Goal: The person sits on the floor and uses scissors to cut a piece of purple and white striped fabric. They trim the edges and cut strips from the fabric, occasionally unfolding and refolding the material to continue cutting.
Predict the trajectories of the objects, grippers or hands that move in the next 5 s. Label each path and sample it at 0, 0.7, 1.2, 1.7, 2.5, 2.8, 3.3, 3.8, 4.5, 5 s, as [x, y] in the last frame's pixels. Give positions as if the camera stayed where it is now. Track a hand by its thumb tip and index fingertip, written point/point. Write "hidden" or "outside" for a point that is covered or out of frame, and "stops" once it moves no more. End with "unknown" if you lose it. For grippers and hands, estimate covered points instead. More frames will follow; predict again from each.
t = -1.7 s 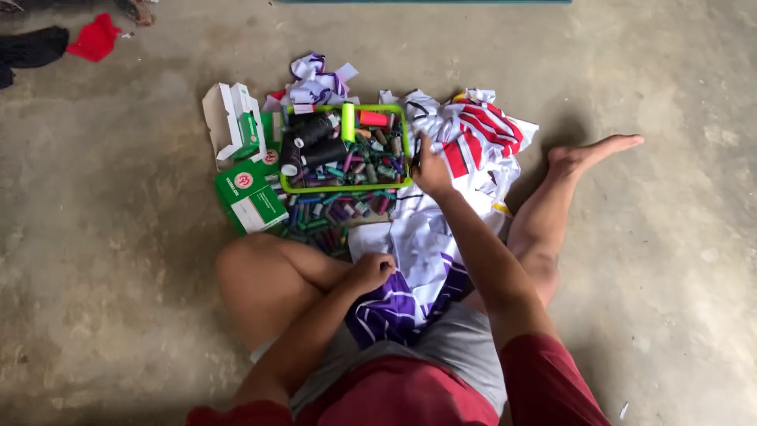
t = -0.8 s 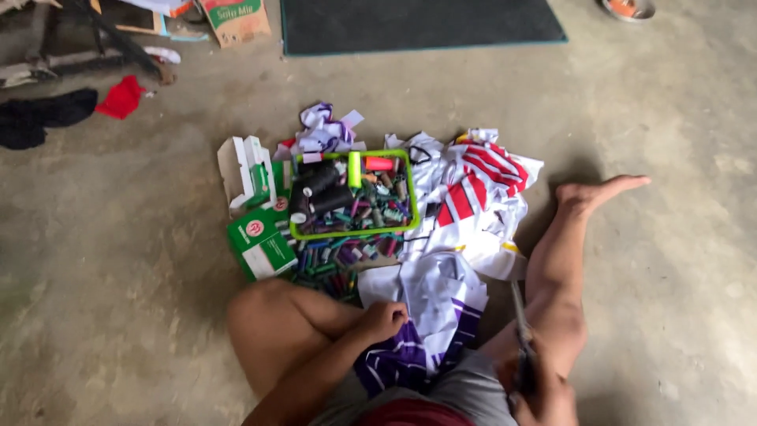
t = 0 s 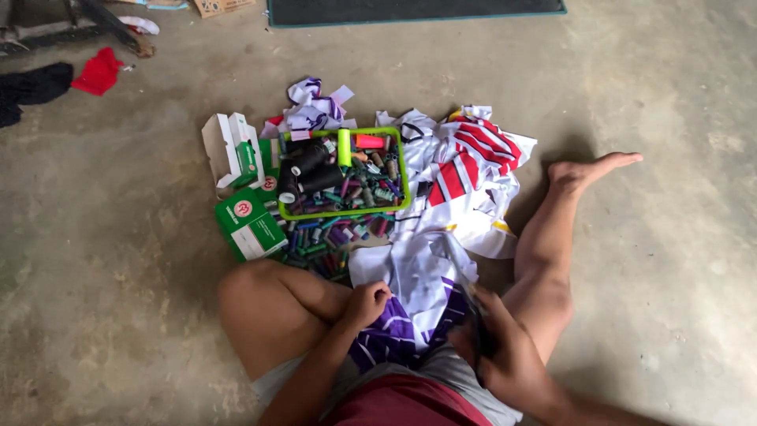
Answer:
black scissors: [470, 302] [412, 246] [428, 332] [513, 296] [444, 311] [449, 344] [453, 317] [417, 317] [426, 324] [435, 374]
purple and white striped fabric: [410, 308] [402, 314] [415, 299] [425, 321] [415, 313] [417, 316] [422, 306] [405, 299] [402, 316] [412, 349]
left hand: [383, 292]/[389, 296] [378, 304]/[382, 309] [388, 329]/[407, 334] [404, 291]/[423, 293] [399, 304]/[415, 303] [405, 322]/[418, 316] [411, 289]/[421, 281] [390, 291]/[401, 278] [380, 325]/[388, 313] [383, 343]/[392, 320]
right hand: [452, 335]/[463, 286] [419, 279]/[417, 239] [415, 334]/[418, 320] [481, 322]/[509, 265] [442, 338]/[438, 302] [445, 364]/[447, 316] [466, 357]/[453, 302] [408, 352]/[413, 316] [423, 369]/[422, 331] [440, 421]/[431, 353]

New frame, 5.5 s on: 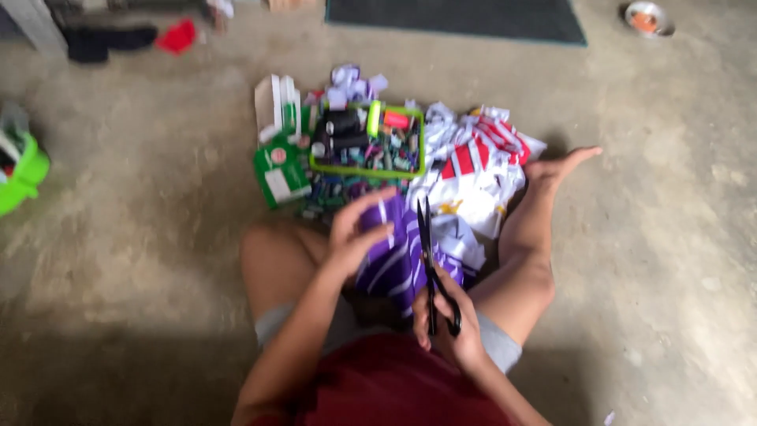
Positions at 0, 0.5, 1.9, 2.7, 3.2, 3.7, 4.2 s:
black scissors: [429, 267] [415, 282] [417, 285] [425, 302] [425, 307] [398, 299] [424, 334]
purple and white striped fabric: [405, 254] [401, 248] [406, 252] [418, 254] [417, 257] [414, 272] [409, 275]
left hand: [393, 230]/[391, 198] [389, 221]/[383, 180] [395, 240]/[383, 187] [401, 270]/[401, 198] [402, 273]/[402, 206] [371, 252]/[378, 232] [347, 262]/[362, 252]
right hand: [438, 300]/[423, 261] [432, 318]/[409, 277] [434, 314]/[409, 276] [445, 348]/[414, 287] [448, 364]/[412, 294] [404, 311]/[389, 292] [433, 345]/[415, 330]

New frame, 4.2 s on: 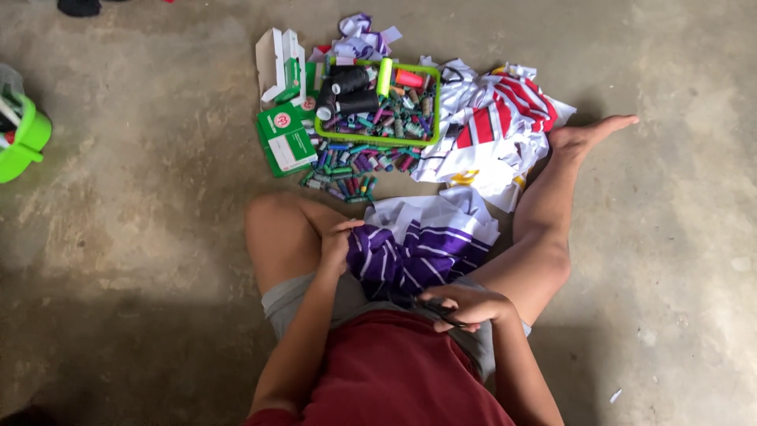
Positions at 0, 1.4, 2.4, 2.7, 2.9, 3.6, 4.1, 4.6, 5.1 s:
black scissors: [428, 308] [564, 224] [492, 253] [469, 269] [462, 275] [450, 281] [445, 275] stops
purple and white striped fabric: [416, 246] [435, 271] [424, 233] [420, 227] [417, 225] [414, 224] [425, 229] stops
left hand: [352, 230]/[368, 220] [397, 295]/[414, 298] [419, 200]/[432, 165] [415, 195]/[423, 155] [422, 202]/[424, 151] [421, 214]/[423, 145] [432, 240]/[442, 168] stops
right hand: [437, 320]/[420, 303] [508, 262]/[560, 209] [507, 306]/[495, 233] [502, 336]/[464, 255] [496, 338]/[461, 265] [488, 338]/[453, 269] [464, 341]/[451, 264] [459, 345]/[451, 267] [457, 347]/[447, 267]

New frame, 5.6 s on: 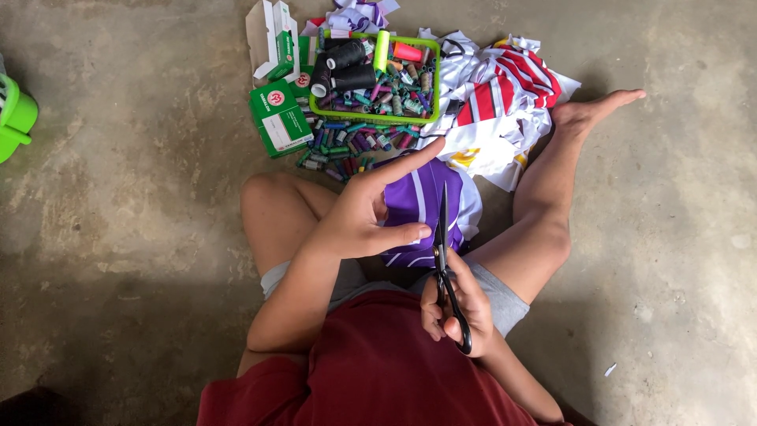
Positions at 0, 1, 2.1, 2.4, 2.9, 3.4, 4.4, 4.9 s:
black scissors: [442, 262] [440, 270] [436, 270] [435, 271] [434, 269] [433, 270] [403, 255] [423, 245]
purple and white striped fabric: [423, 211] [424, 213] [420, 211] [421, 213] [419, 213] [419, 214] [408, 229] [401, 212]
left hand: [431, 228]/[440, 144] [429, 243]/[448, 166] [416, 243]/[432, 152] [414, 244]/[432, 155] [416, 247]/[432, 157] [416, 247]/[434, 160] [367, 208]/[370, 192] [394, 186]/[395, 143]
right hand: [450, 325]/[448, 248] [439, 327]/[445, 256] [433, 326]/[439, 256] [433, 325]/[441, 259] [428, 322]/[437, 258] [428, 322]/[440, 260] [398, 267]/[400, 246] [432, 280]/[417, 236]

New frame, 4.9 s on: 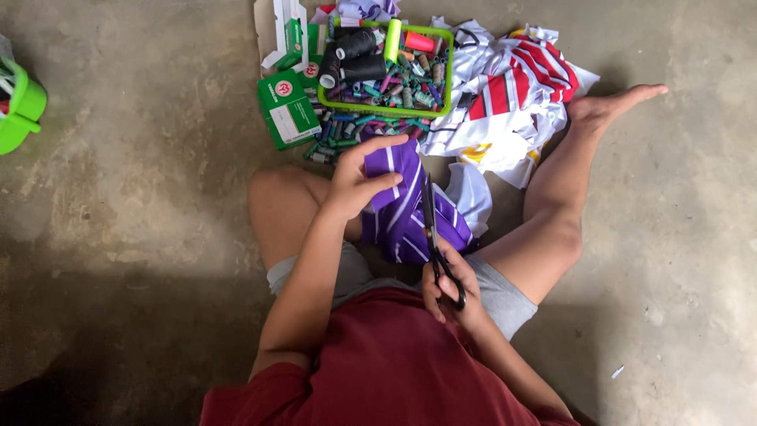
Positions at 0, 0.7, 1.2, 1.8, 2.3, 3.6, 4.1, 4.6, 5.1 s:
black scissors: [433, 240] [424, 248] [431, 258] [435, 265] [434, 272] [437, 284] [437, 279] [435, 266] [450, 236]
purple and white striped fabric: [412, 206] [419, 206] [419, 201] [426, 206] [424, 210] [429, 220] [428, 217] [429, 211] [430, 221]
left hand: [404, 179]/[407, 135] [405, 185]/[414, 140] [420, 206]/[424, 143] [424, 233]/[429, 151] [422, 241]/[428, 156] [426, 261]/[435, 177] [425, 257]/[435, 174] [420, 240]/[429, 159] [425, 223]/[437, 206]
right hand: [441, 277]/[427, 231] [438, 293]/[419, 238] [436, 312]/[427, 239] [438, 320]/[431, 245] [435, 327]/[429, 250] [429, 337]/[429, 261] [426, 330]/[432, 258] [424, 320]/[430, 252] [422, 233]/[435, 207]

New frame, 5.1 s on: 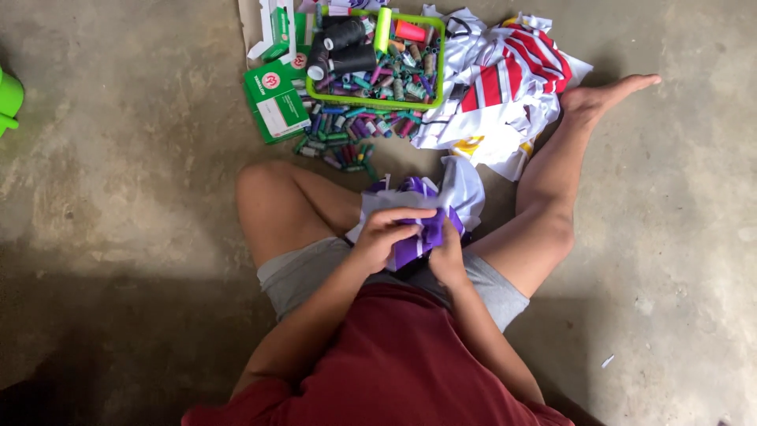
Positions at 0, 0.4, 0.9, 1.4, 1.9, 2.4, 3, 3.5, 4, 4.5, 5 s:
black scissors: [440, 237] [449, 219] [521, 204] [478, 205] [434, 239] [419, 246] [426, 256] [427, 261] [429, 273] [426, 286] [425, 294]
purple and white striped fabric: [421, 221] [413, 223] [422, 214] [405, 221] [395, 196] [398, 202] [404, 203] [410, 207] [414, 216] [413, 225] [410, 235]
left hand: [416, 223]/[427, 206] [401, 206]/[406, 191] [414, 183]/[417, 142] [386, 188]/[387, 167] [392, 152]/[395, 103] [390, 179]/[400, 116] [405, 202]/[410, 132] [415, 230]/[420, 152] [415, 245]/[421, 166] [414, 261]/[423, 179] [413, 275]/[422, 195]
right hand: [414, 233]/[426, 207] [427, 228]/[435, 216] [474, 237]/[505, 190] [447, 231]/[468, 193] [451, 291]/[431, 221] [444, 290]/[412, 228] [445, 306]/[414, 230] [432, 325]/[420, 237] [427, 337]/[427, 247] [416, 348]/[425, 259] [409, 353]/[427, 264]

